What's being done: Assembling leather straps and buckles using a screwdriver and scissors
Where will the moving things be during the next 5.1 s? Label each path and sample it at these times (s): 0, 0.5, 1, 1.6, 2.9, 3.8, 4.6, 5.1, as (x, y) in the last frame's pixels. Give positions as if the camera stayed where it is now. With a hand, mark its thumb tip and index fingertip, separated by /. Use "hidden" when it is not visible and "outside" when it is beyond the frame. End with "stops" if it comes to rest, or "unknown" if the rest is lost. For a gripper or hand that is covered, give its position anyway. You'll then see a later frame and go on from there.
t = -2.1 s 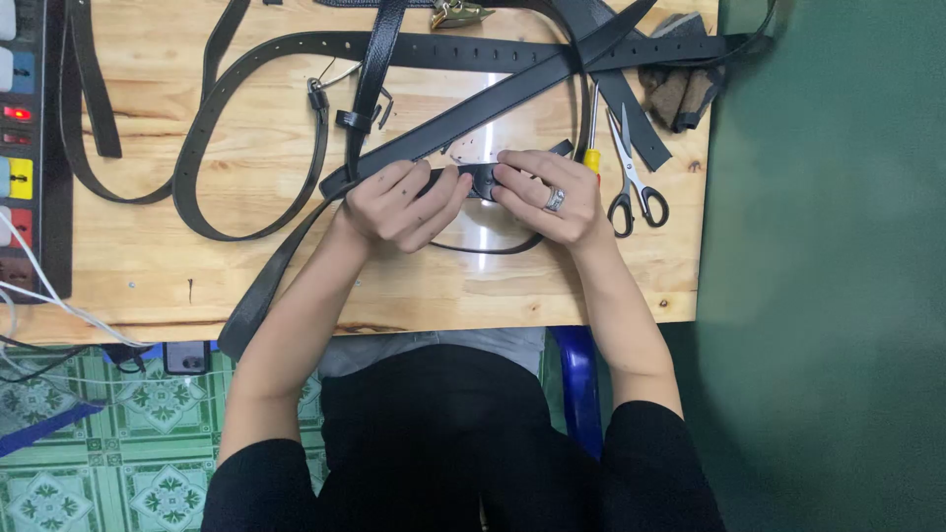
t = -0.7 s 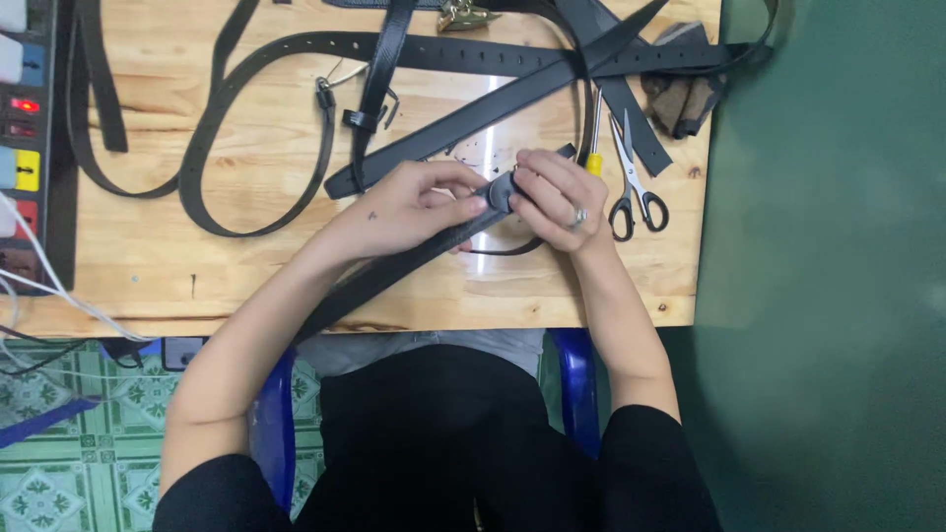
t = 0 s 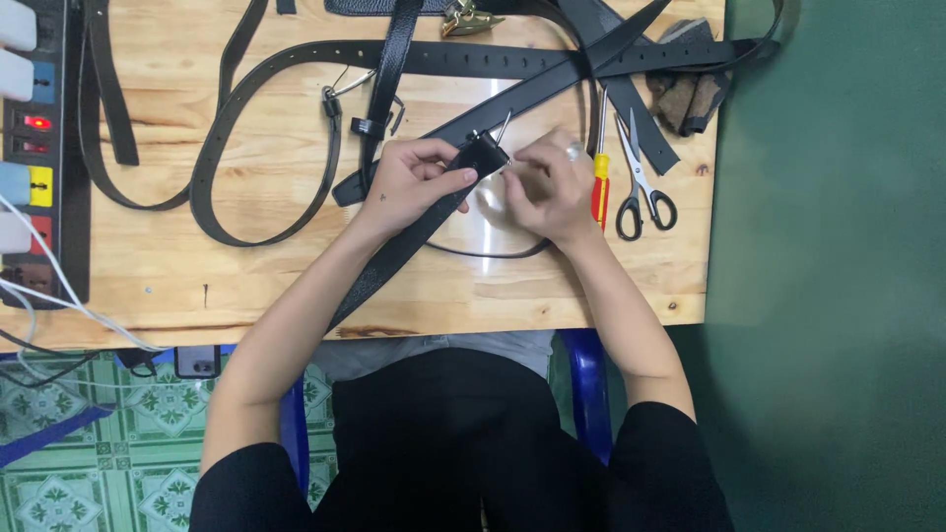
right hand: (501, 170)/(514, 154) (492, 166)/(495, 135) (503, 165)/(497, 139) stops

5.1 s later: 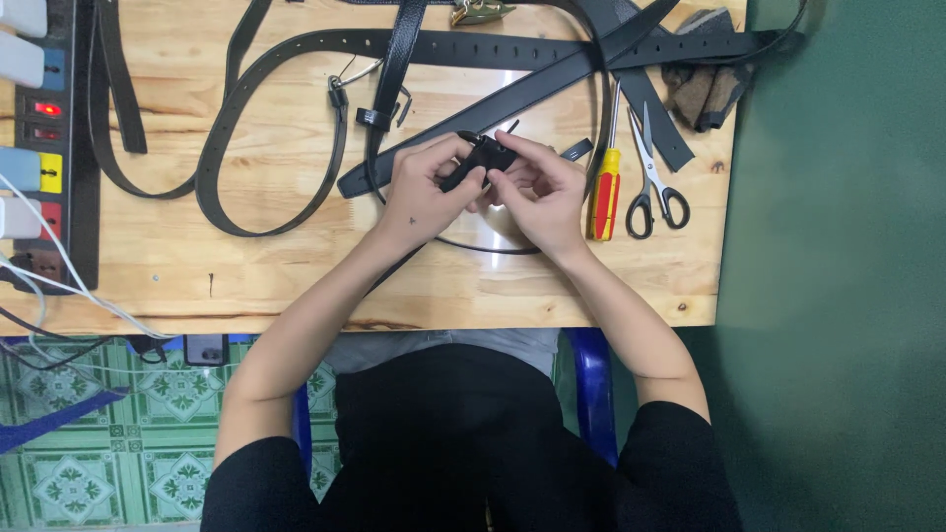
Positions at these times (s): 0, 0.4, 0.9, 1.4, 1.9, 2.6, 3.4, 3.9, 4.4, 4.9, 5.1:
black leather belt with silver buckle: (470, 166) (466, 155) (438, 134) (461, 139) (475, 157) (471, 157) (471, 163) (473, 163) (474, 160) (480, 158) (483, 158)
left hand: (481, 168)/(480, 176) (462, 162)/(470, 166) (441, 125)/(447, 135) (467, 140)/(471, 145) (481, 161)/(488, 166) (474, 162)/(486, 168) stops
right hand: (498, 172)/(503, 134) (504, 171)/(503, 129) (513, 159)/(514, 158) (513, 169)/(519, 171) (497, 165)/(494, 164) (498, 160)/(495, 152) (490, 162)/(491, 158) (492, 163)/(492, 159) (489, 166)/(495, 159) (493, 164)/(498, 167) (527, 164)/(542, 153)

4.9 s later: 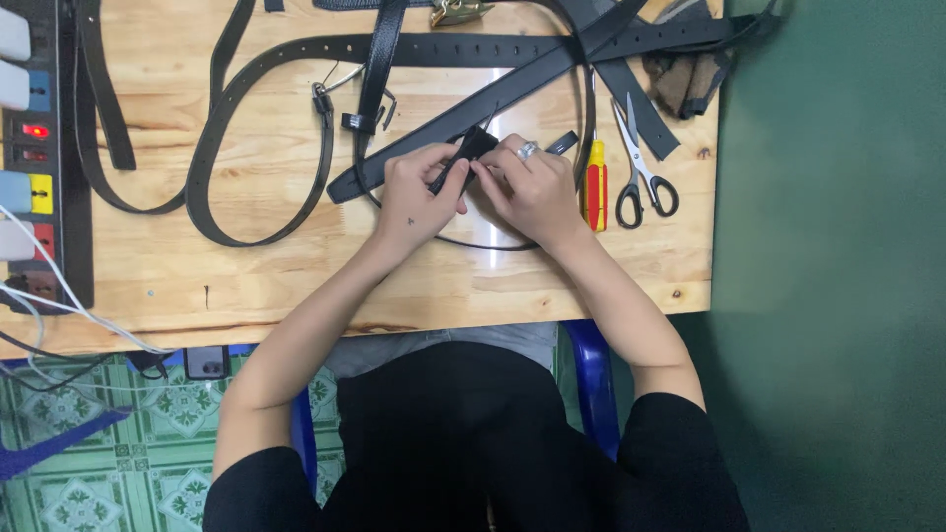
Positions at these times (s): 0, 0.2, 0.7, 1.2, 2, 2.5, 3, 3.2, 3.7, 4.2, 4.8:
yellow and red screwdriver: (596, 160) (596, 160) (599, 168) (642, 155) (550, 189) (547, 196) (548, 189) (550, 184) (541, 190) (542, 171) (534, 154)
right hand: (478, 161)/(483, 163) (510, 159)/(525, 146) (592, 224)/(613, 202) (706, 195)/(695, 131) (580, 248)/(595, 191) (569, 251)/(589, 196) (574, 244)/(591, 191) (580, 242)/(596, 184) (558, 243)/(580, 186) (557, 210)/(581, 161) (492, 168)/(510, 135)

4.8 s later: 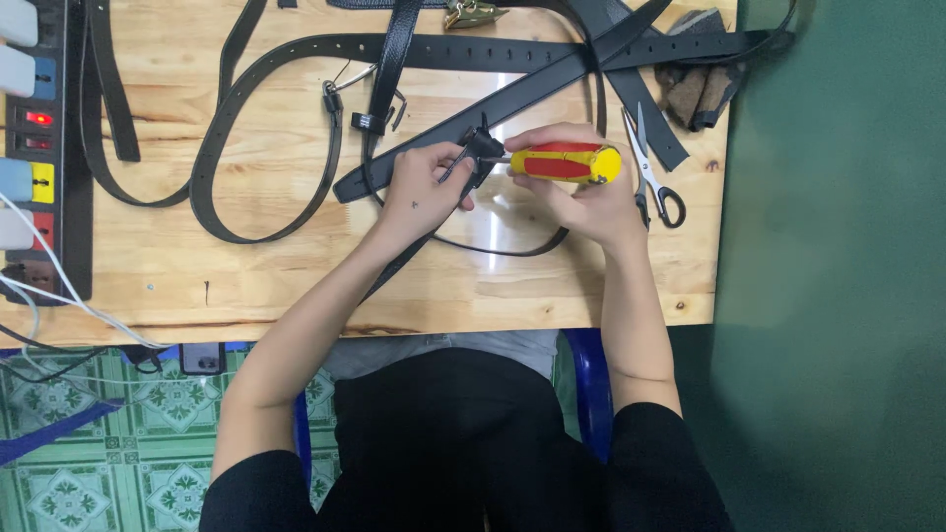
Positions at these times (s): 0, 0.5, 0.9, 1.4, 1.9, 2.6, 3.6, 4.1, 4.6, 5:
black leather belt with silver buckle: (475, 160) (466, 197) stops
yellow and red screwdriver: (553, 163) (526, 120) (514, 146) (538, 128) (538, 108) (531, 142) (520, 128) (525, 140) (521, 125) (529, 129)
right hand: (507, 175)/(527, 142) (493, 159)/(495, 150) (480, 162)/(489, 181) (483, 157)/(488, 149) (493, 150)/(486, 124) (481, 159)/(482, 138) (477, 151)/(477, 145) (484, 154)/(488, 150) (477, 152)/(480, 152) (484, 151)/(494, 146)

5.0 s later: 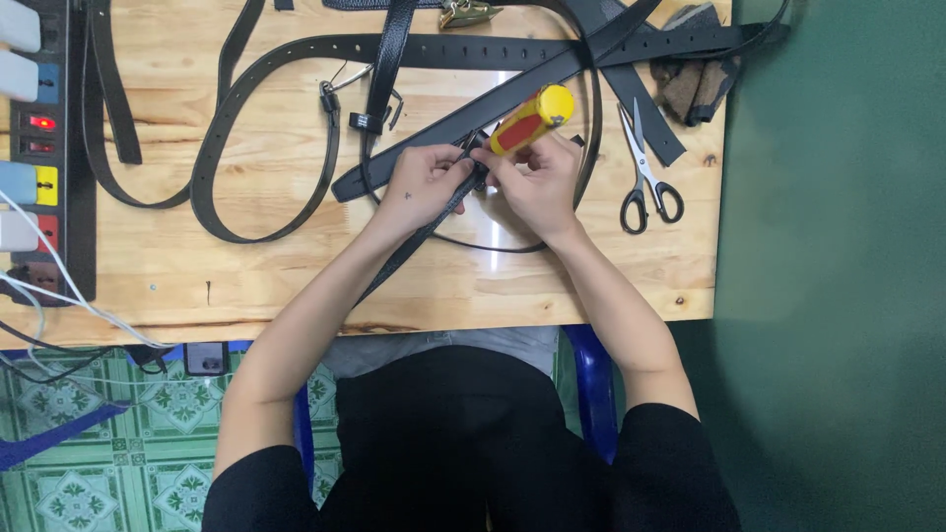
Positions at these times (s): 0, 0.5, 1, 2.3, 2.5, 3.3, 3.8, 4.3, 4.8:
yellow and red screwdriver: (523, 126) (535, 101) (529, 116) (500, 148) (500, 137) (481, 144) (490, 148) (474, 143) (506, 146)
left hand: (469, 165)/(478, 165) (468, 166)/(477, 163) (471, 166)/(477, 162) (463, 162)/(473, 173) (463, 158)/(468, 173) (459, 156)/(464, 173) stops
right hand: (480, 148)/(489, 143) (484, 141)/(484, 144) (479, 146)/(492, 139) (515, 154)/(476, 100) (500, 128)/(488, 94) (491, 143)/(455, 106) (454, 133)/(472, 100) (472, 137)/(452, 92) (474, 118)/(500, 103)

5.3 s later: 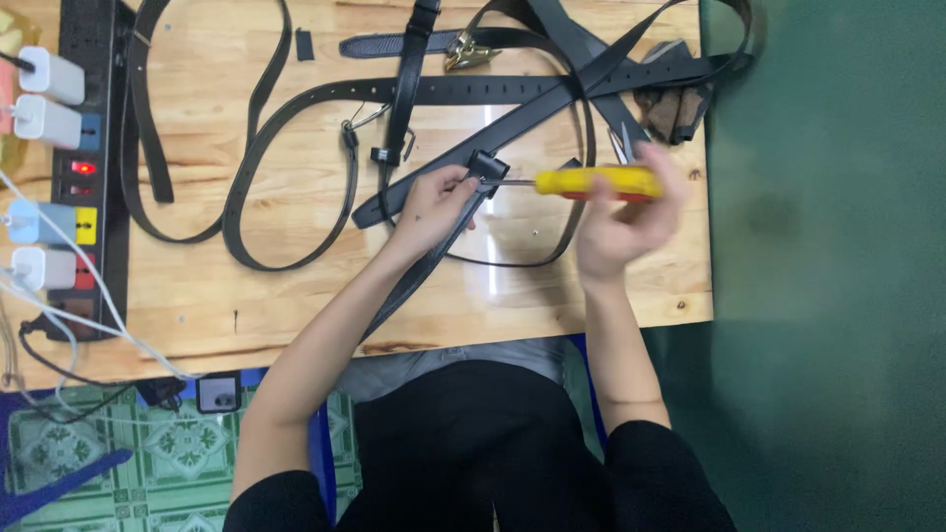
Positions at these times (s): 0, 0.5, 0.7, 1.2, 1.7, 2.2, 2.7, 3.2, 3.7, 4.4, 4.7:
black leather belt with silver buckle: (475, 198) (480, 189) (479, 185) (478, 183) (485, 182) (482, 187) (480, 192) (485, 192) stops
yellow and red screwdriver: (582, 183) (656, 147) (628, 143) (611, 155) stops
left hand: (472, 181)/(482, 184) (484, 178)/(486, 183) (484, 177)/(490, 179) (481, 176)/(488, 145) (483, 186)/(494, 130) (503, 214)/(489, 134) (499, 203)/(479, 162) (501, 200)/(487, 168) (511, 201)/(492, 171) (511, 199)/(496, 166) (511, 198)/(503, 150)
right hand: (595, 175)/(650, 149) (655, 169)/(675, 160) (622, 168)/(639, 154) (607, 171)/(613, 166) (605, 159)/(604, 161) (522, 152)/(509, 113) (516, 159)/(483, 151) (546, 143)/(533, 127) (531, 148)/(535, 135) (537, 146)/(548, 114) (526, 152)/(540, 122)

